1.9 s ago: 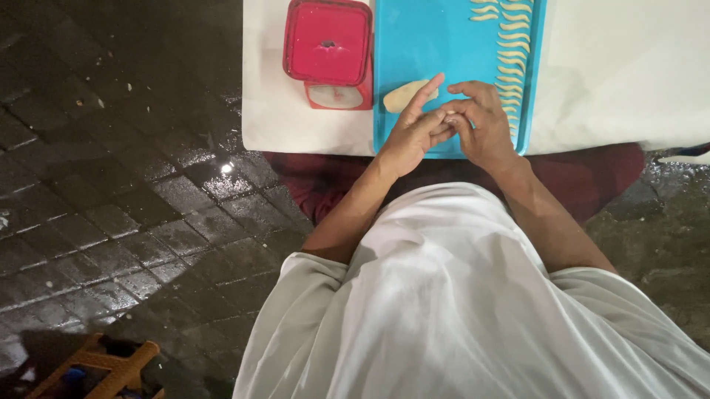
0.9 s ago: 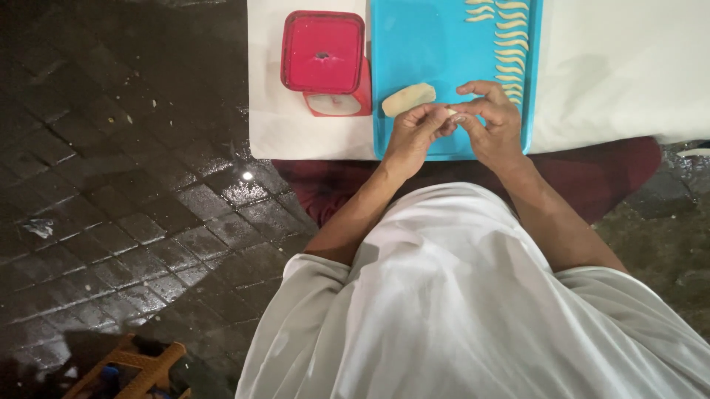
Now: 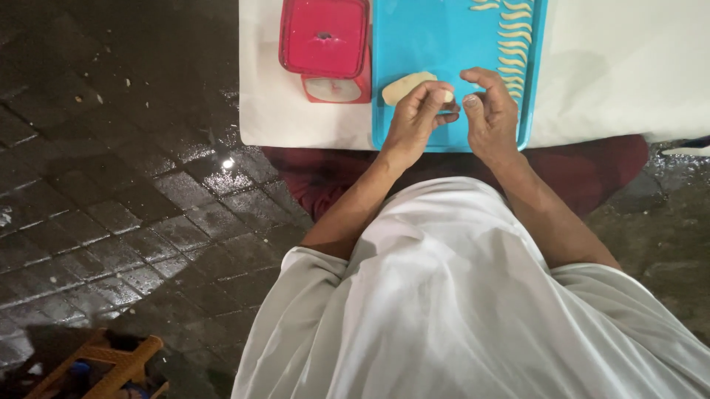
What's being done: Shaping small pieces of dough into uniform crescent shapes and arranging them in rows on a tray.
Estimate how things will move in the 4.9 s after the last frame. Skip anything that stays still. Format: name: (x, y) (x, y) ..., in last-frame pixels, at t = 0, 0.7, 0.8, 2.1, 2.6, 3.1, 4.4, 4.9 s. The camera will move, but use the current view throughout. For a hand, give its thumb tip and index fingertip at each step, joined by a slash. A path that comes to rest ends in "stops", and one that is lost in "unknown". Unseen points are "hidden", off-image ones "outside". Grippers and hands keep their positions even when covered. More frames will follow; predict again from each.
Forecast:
left hand: (442, 91)/(453, 93) (416, 80)/(461, 59) (390, 68)/(431, 39) (405, 87)/(439, 17) (405, 60)/(448, 8) (398, 102)/(401, 36) (403, 49)/(467, 24) (398, 51)/(455, 15)
right hand: (470, 96)/(463, 77) (434, 100)/(449, 37) (419, 124)/(425, 58) (440, 40)/outside (433, 58)/outside (395, 67)/outside (475, 11)/outside (452, 87)/(447, 83)

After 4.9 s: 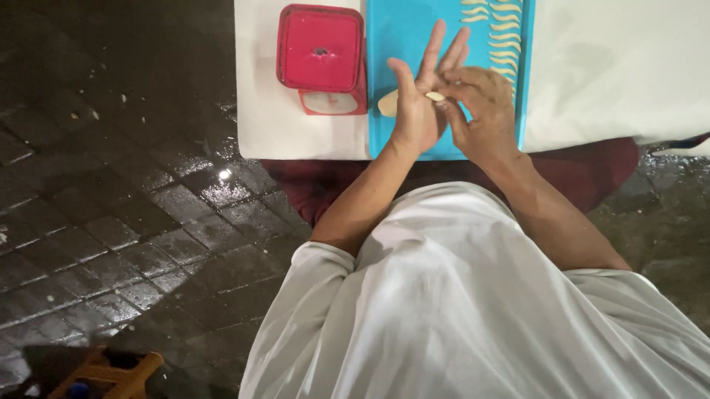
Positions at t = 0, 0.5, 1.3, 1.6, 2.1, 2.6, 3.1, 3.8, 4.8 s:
small dough piece, tapered crescent: (436, 96) (445, 98) (447, 107) (457, 103) (466, 76) (477, 24) (479, 19) (475, 29) (474, 26)
left hand: (390, 62)/(444, 26) (443, 103)/(445, 84) (442, 111)/(448, 97) (449, 110)/(452, 104) (454, 79)/(461, 78) (463, 34)/(465, 31) (458, 40)/(463, 27) (462, 40)/(465, 31) (421, 108)/(421, 81)
right hand: (443, 95)/(438, 92) (451, 99)/(450, 94) (456, 104)/(454, 99) (465, 101)/(465, 97) (473, 77)/(476, 74) (487, 16)/(490, 22) (498, 17)/(497, 17) (509, 25)/(500, 29) (469, 98)/(465, 94)

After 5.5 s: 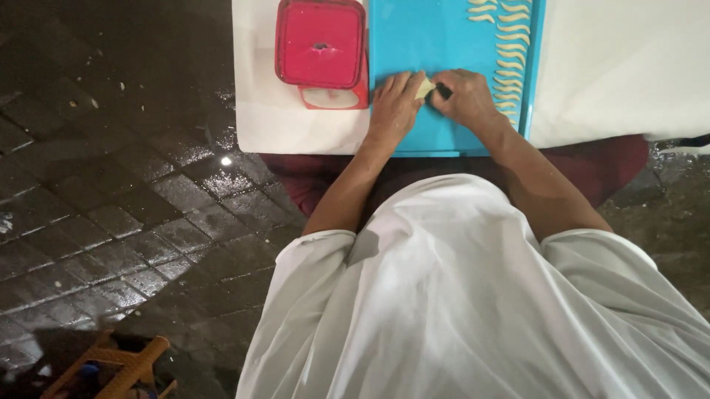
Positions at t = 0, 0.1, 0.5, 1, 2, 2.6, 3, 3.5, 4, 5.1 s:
small pale dough lump: hidden (435, 85) (436, 85) (445, 107) (317, 70) (322, 74) (407, 121) (433, 132) (423, 118) (426, 128)
left hand: (423, 105)/(422, 72) (423, 104)/(423, 72) (421, 99)/(422, 71) (446, 111)/(443, 85) (272, 93)/(269, 69) (324, 75)/(325, 81) (404, 116)/(401, 106) (431, 134)/(436, 118) (423, 119)/(417, 113) (420, 129)/(425, 124)
right hand: (438, 89)/(433, 80) (440, 89)/(433, 80) (436, 86)/(435, 86) (454, 94)/(452, 97) (442, 105)/(438, 111) (444, 110)/(440, 116) (417, 126)/(415, 110) (434, 126)/(429, 134) (426, 118)/(424, 111) (425, 127)/(426, 121)

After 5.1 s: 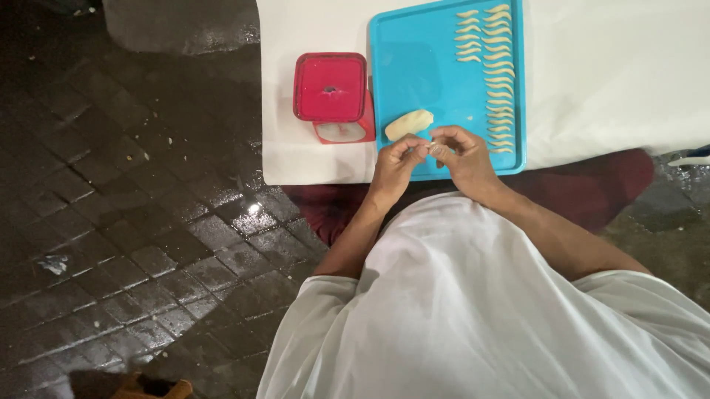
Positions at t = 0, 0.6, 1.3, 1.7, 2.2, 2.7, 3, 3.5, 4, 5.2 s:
small pale dough lump: (430, 146) (427, 152) (422, 145) (421, 146) (428, 129) (434, 128) (436, 136) (433, 135) (433, 139) (433, 132)
left hand: (425, 148)/(430, 144) (420, 148)/(428, 140) (420, 142)/(424, 132) (419, 137)/(412, 142) (427, 132)/(423, 120) (434, 130)/(429, 119) (432, 134)/(435, 119) (430, 133)/(435, 138) (427, 137)/(433, 142) (430, 131)/(430, 127)
right hand: (429, 146)/(430, 141) (424, 147)/(438, 131) (423, 143)/(422, 140) (418, 148)/(416, 133) (438, 124)/(423, 132) (441, 126)/(435, 126) (437, 135)/(439, 127) (434, 138)/(430, 123) (435, 137)/(428, 129) (438, 131)/(441, 121)

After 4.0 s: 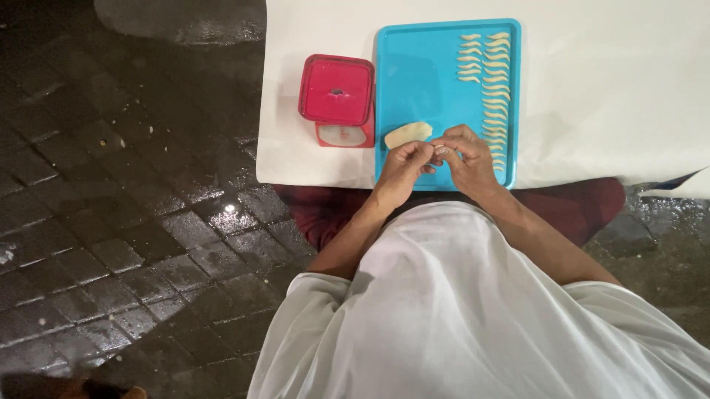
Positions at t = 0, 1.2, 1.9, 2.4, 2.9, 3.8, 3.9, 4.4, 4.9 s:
small pale dough lump: (437, 149) (437, 143) (439, 143) (429, 154) (430, 162) (429, 154) (427, 154) (431, 154) (429, 148)
left hand: (431, 146)/(436, 152) (434, 141)/(433, 138) (436, 145)/(439, 133) (431, 153)/(429, 147) (427, 159)/(428, 156) (429, 155)/(426, 152) (431, 156)/(427, 152) (432, 152)/(428, 148) (428, 147)/(430, 145)
right hand: (438, 147)/(433, 139) (441, 142)/(445, 132) (447, 138)/(449, 132) (432, 154)/(433, 148) (432, 157)/(435, 154) (432, 150)/(432, 154) (432, 151)/(430, 153) (435, 147)/(437, 145) (431, 154)/(434, 146)

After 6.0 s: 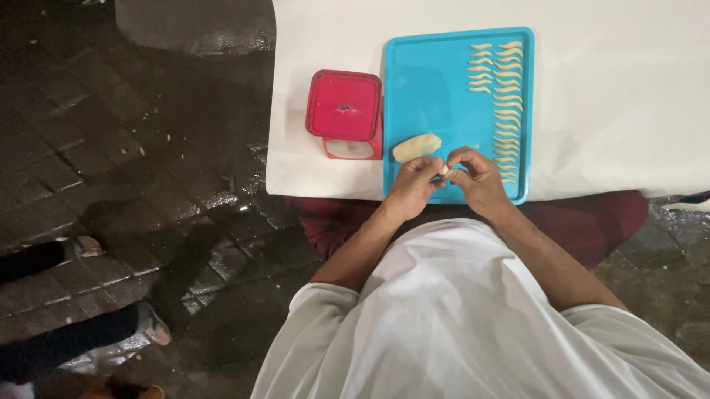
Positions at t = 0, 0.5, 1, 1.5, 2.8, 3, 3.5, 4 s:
small pale dough lump: (444, 171) (450, 160) (447, 163) (457, 179) (447, 172) (443, 166) (457, 164) (455, 168)
left hand: (443, 160)/(444, 166) (449, 164)/(449, 160) (447, 166)/(447, 155) (458, 185)/(459, 166) (447, 169)/(450, 163) (442, 163)/(443, 159) (451, 169)/(450, 158) (451, 173)/(451, 166)
right hand: (445, 171)/(447, 163) (455, 158)/(446, 156) (452, 163)/(456, 151) (457, 180)/(453, 175) (452, 164)/(453, 166) (450, 159)/(446, 165) (456, 160)/(458, 152) (454, 164)/(452, 168)

